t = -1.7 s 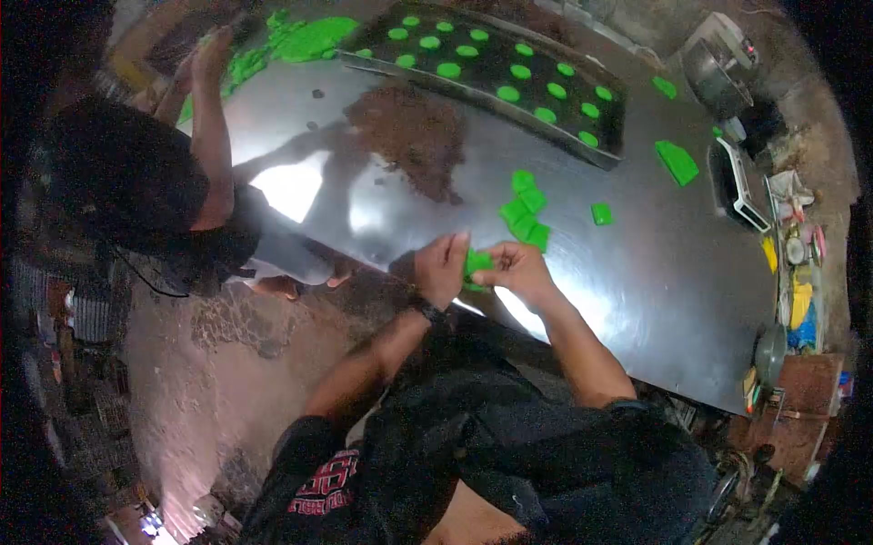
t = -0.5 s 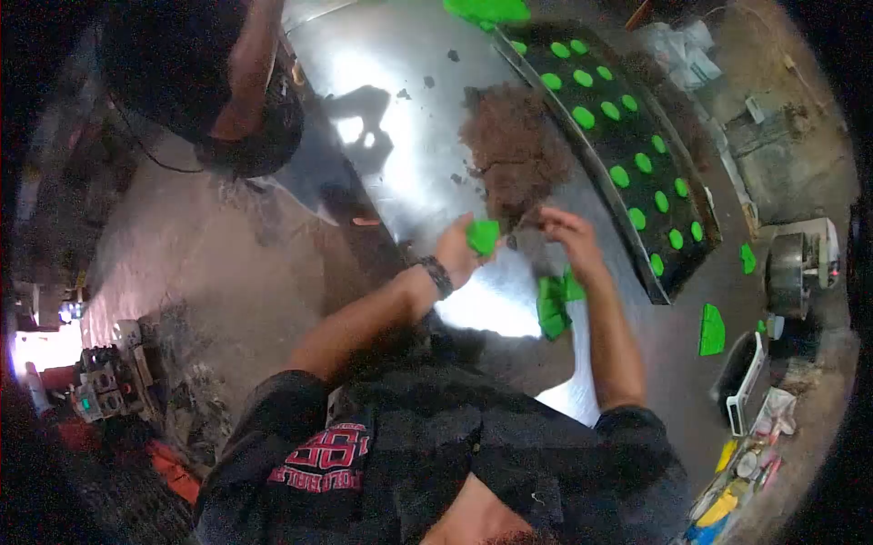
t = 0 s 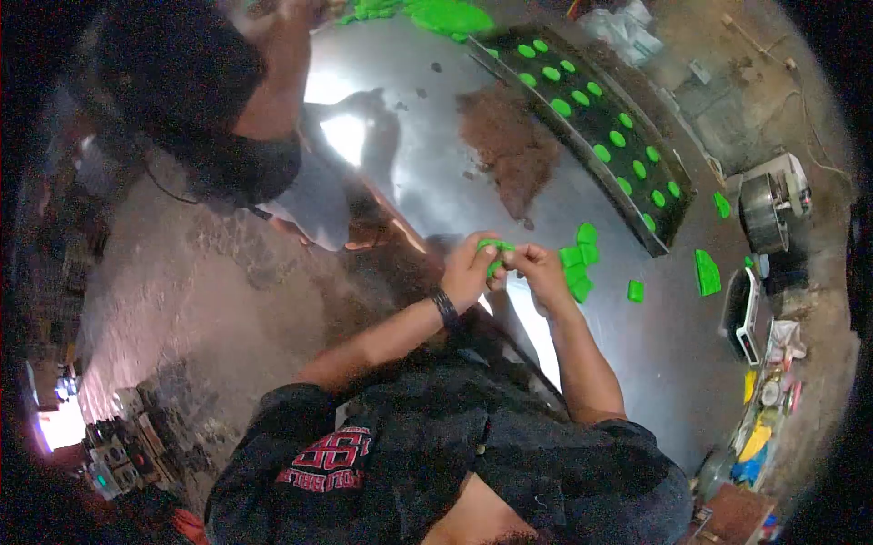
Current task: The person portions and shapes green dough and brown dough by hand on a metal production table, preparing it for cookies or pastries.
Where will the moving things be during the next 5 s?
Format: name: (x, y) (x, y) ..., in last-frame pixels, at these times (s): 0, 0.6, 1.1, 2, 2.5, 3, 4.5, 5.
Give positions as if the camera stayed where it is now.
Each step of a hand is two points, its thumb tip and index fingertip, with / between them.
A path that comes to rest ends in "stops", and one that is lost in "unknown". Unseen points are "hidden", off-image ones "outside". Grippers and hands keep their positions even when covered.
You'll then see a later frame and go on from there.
green dough piece: (495, 255) (504, 301) (506, 294) (493, 293) (616, 300) stops
green dough piece: (570, 256) (570, 256) (570, 256) (570, 256) (577, 254) (549, 224) (523, 222) (525, 256)
left hand: (488, 243)/(496, 240) (510, 283)/(519, 286) (503, 292)/(510, 283) (433, 282)/(435, 276) (572, 255)/(567, 242) (545, 221)/(539, 211) (510, 213)/(517, 215) (441, 238)/(447, 236)
right hand: (505, 260)/(505, 259) (515, 295)/(515, 291) (513, 284)/(517, 278) (487, 268)/(496, 246) (618, 309)/(626, 301) (576, 269)/(578, 259) (528, 251)/(524, 218) (456, 269)/(458, 257)

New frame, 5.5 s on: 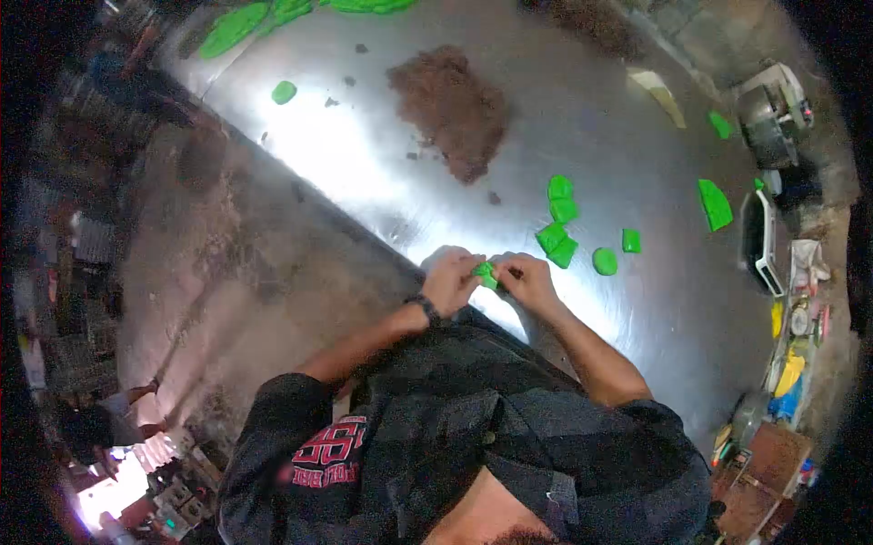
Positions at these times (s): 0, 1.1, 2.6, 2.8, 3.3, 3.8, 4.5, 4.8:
green dough piece: (486, 274) hidden (627, 281) stops
green dough piece: (551, 237) (551, 237) (441, 250) (444, 242) (433, 204) (437, 207) (401, 277) (468, 262)
left hand: (482, 277)/(487, 262) (415, 239)/(411, 239) (421, 212)/(421, 217) (430, 242)/(418, 220) (425, 191)/(432, 192) (435, 204)/(445, 201) (374, 250)/(420, 245) (431, 222)/(482, 232)
right hand: (497, 278)/(494, 268) (446, 213)/(454, 184) (444, 253)/(446, 236) (454, 266)/(453, 252) (483, 176)/(480, 173) (457, 239)/(440, 212) (406, 274)/(408, 261) (482, 274)/(477, 260)

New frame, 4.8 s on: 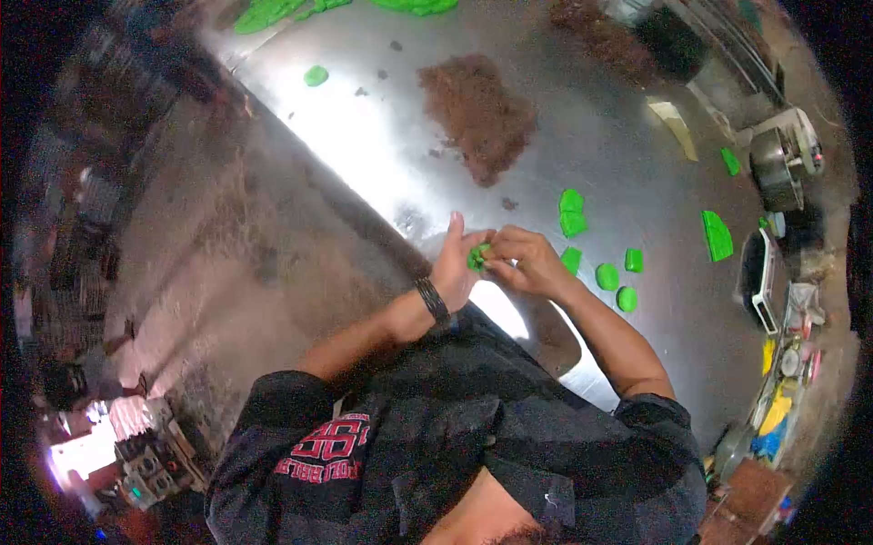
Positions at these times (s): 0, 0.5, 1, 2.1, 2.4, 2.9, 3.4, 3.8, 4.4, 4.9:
green dough piece: (607, 277) (607, 277) (607, 277) (607, 277) (607, 277) (607, 277) (607, 277) (607, 277) (607, 277) (622, 243)
green dough piece: (628, 298) (628, 298) (628, 298) (628, 298) (628, 298) (628, 298) (628, 298) (628, 298) (628, 298) (647, 259)
green dough piece: (479, 256) (482, 253) (477, 275) (607, 335) (626, 354) (626, 354) (620, 356) (671, 290) (679, 180) (679, 180)
left hand: (449, 213)/(495, 230) (443, 212)/(490, 228) (465, 281)/(470, 268) (470, 250)/(482, 241) (508, 257)/(518, 242) (486, 258)/(495, 236) (503, 261)/(508, 245) (488, 258)/(491, 241) (585, 262)/(589, 244) (627, 235)/(625, 221)
right hand: (492, 268)/(488, 254) (495, 260)/(489, 249) (481, 281)/(480, 269) (608, 342)/(611, 339) (648, 350)/(649, 345) (663, 316)/(676, 309) (637, 336)/(644, 331) (674, 292)/(676, 275) (687, 240)/(684, 236) (653, 258)/(658, 250)

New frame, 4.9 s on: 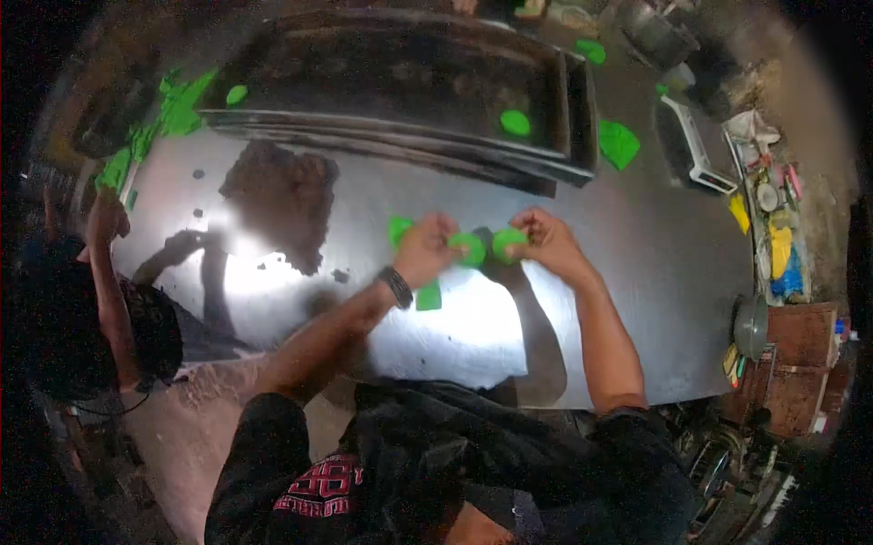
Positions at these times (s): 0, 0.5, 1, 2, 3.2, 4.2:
green dough piece: (467, 249) (391, 97) (380, 93) stops
green dough piece: (509, 245) (446, 112) stops
green dough piece: (508, 241) (508, 241) (504, 257) (328, 337) hidden (328, 362)
left hand: (461, 243)/(452, 228) (389, 97)/(387, 84) (393, 249)/(392, 240) (318, 345)/(313, 333) (249, 347)/(264, 335) (315, 369)/(315, 354)
right hand: (509, 247)/(514, 230) (454, 97)/(464, 88) (493, 264)/(501, 245) (298, 281)/(294, 272) (273, 369)/(266, 365) (326, 361)/(322, 350)

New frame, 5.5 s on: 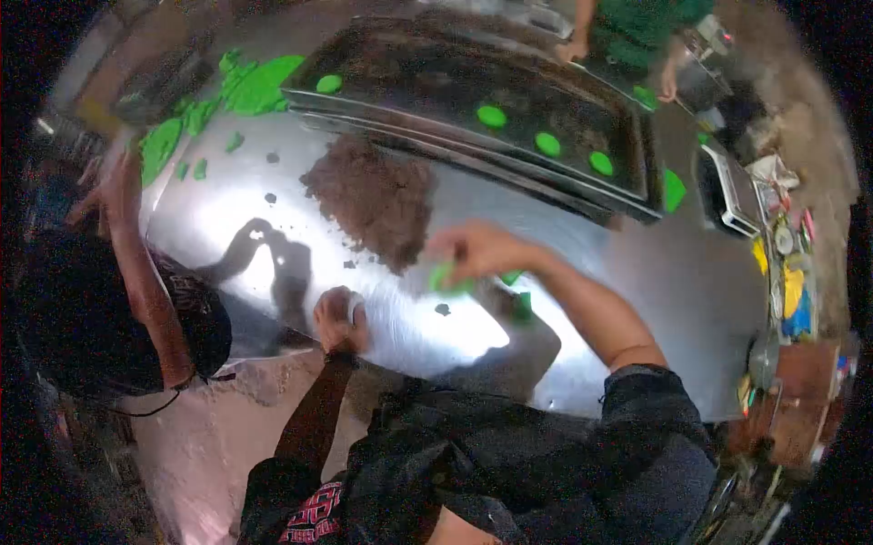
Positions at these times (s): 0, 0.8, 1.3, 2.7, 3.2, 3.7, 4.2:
green dough piece: (449, 278) (427, 100) stops
green dough piece: hidden (500, 251) (370, 333) (382, 344) (404, 349) (422, 354) (420, 353)
left hand: (357, 306)/(347, 292) (353, 307)/(345, 296) (346, 324)/(360, 325) (356, 318)/(375, 317) (328, 355)/(340, 342) (422, 358)/(420, 346) (414, 369)/(412, 355)
right hand: (445, 280)/(432, 252) (503, 254)/(505, 239) (372, 350)/(379, 328) (396, 344)/(381, 326) (337, 379)/(339, 375) (431, 356)/(426, 350) (428, 359)/(428, 346)

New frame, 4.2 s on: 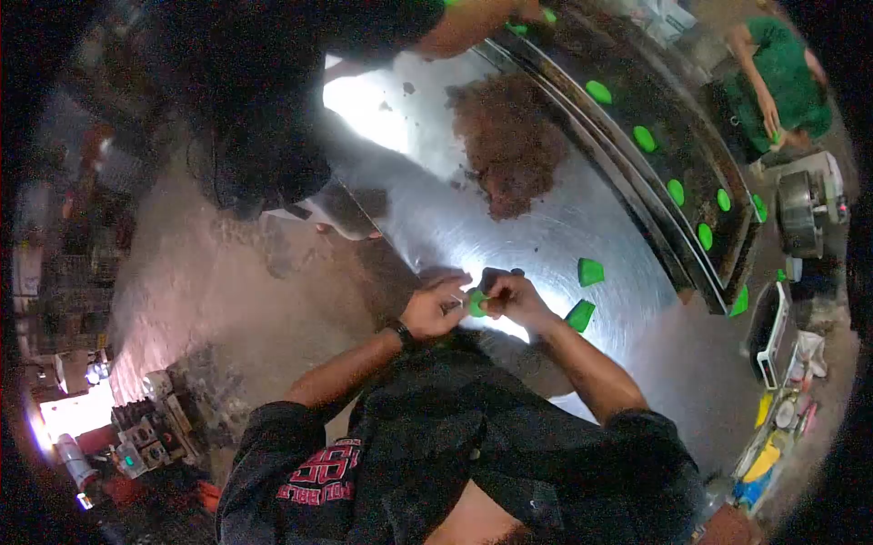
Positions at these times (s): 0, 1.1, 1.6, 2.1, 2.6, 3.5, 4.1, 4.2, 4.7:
green dough piece: (476, 302) (490, 323) (561, 54) stops
green dough piece: (591, 271) (591, 271) (591, 271) (585, 284) (465, 275) (485, 215) (415, 260) (394, 249) (467, 294)
left hand: (466, 314)/(471, 300) (431, 221)/(427, 200) (428, 226)/(420, 200) (439, 226)/(432, 199) (448, 261)/(447, 247) (473, 191)/(490, 201) (404, 251)/(417, 242) (392, 247)/(399, 236) (474, 273)/(489, 279)
right hand: (482, 312)/(489, 300) (492, 320)/(492, 300) (569, 40)/(574, 29) (583, 281)/(595, 271) (461, 296)/(467, 279) (559, 204)/(548, 198) (428, 266)/(431, 259) (401, 273)/(404, 260) (478, 299)/(477, 289)

